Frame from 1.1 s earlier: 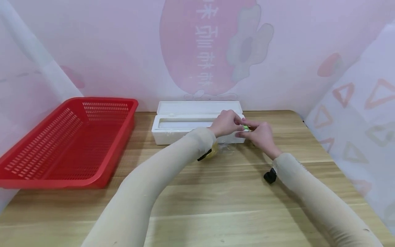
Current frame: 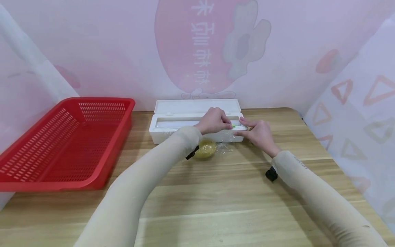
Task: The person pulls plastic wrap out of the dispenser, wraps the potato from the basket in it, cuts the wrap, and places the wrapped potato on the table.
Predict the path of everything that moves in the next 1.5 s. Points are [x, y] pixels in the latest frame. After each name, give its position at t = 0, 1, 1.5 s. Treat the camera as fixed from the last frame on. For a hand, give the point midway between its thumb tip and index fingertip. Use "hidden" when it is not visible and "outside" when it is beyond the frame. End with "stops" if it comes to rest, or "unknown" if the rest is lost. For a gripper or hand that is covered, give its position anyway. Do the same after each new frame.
green slide cutter: [234, 126] [224, 127] [196, 127]
left hand: [224, 127] [215, 128] [186, 128]

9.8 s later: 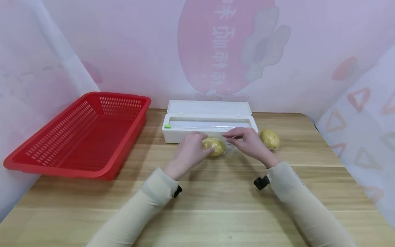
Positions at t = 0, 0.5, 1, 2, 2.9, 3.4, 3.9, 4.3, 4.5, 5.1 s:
clear plastic wrap sheet: [217, 147] [217, 148] [220, 156] [214, 160] stops
left hand: [203, 144] [202, 148] [205, 148] [206, 152] [206, 152] [205, 152] [206, 151] [206, 152] [199, 156] [196, 175]
right hand: [218, 138] [215, 139] [210, 144] [208, 153] [207, 153] [207, 153] [207, 152] [209, 151] [213, 153] [214, 172]

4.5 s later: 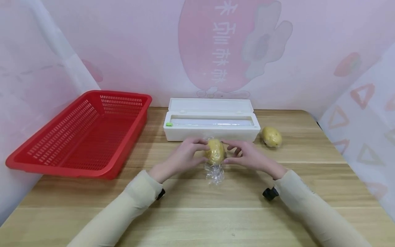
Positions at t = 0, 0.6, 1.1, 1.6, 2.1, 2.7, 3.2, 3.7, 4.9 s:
left hand: [201, 154] [198, 173] [204, 168] [205, 161] [206, 153] [206, 156] [207, 154] [206, 153] [206, 158]
right hand: [215, 152] [216, 170] [213, 170] [212, 165] [213, 156] [212, 158] [212, 155] [211, 152] [211, 158]

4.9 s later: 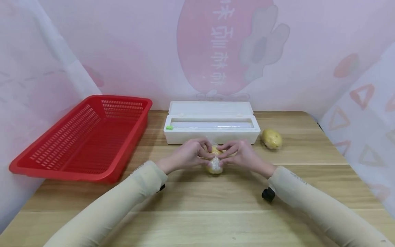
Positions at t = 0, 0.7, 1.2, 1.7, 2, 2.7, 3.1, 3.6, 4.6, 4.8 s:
clear plastic wrap sheet: [215, 161] [214, 160] [211, 162] [218, 169] [222, 172] [222, 169] [223, 170] [222, 166] [218, 161] [218, 162]
left hand: [206, 160] [206, 159] [201, 155] [201, 156] [205, 161] [204, 169] [207, 173] [210, 175] [212, 163] [212, 162]
right hand: [211, 160] [211, 155] [204, 156] [208, 151] [210, 153] [224, 164] [222, 178] [218, 166] [211, 164] [212, 164]

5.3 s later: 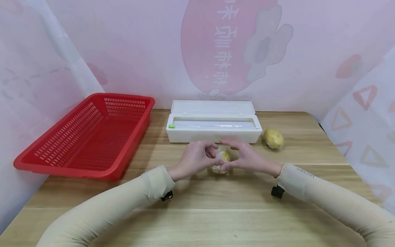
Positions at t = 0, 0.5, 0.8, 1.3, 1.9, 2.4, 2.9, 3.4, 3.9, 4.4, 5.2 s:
clear plastic wrap sheet: [220, 163] [219, 162] [220, 162] [220, 163] [220, 162] [218, 163] [219, 163] [220, 162] [220, 161] [220, 160] [223, 153]

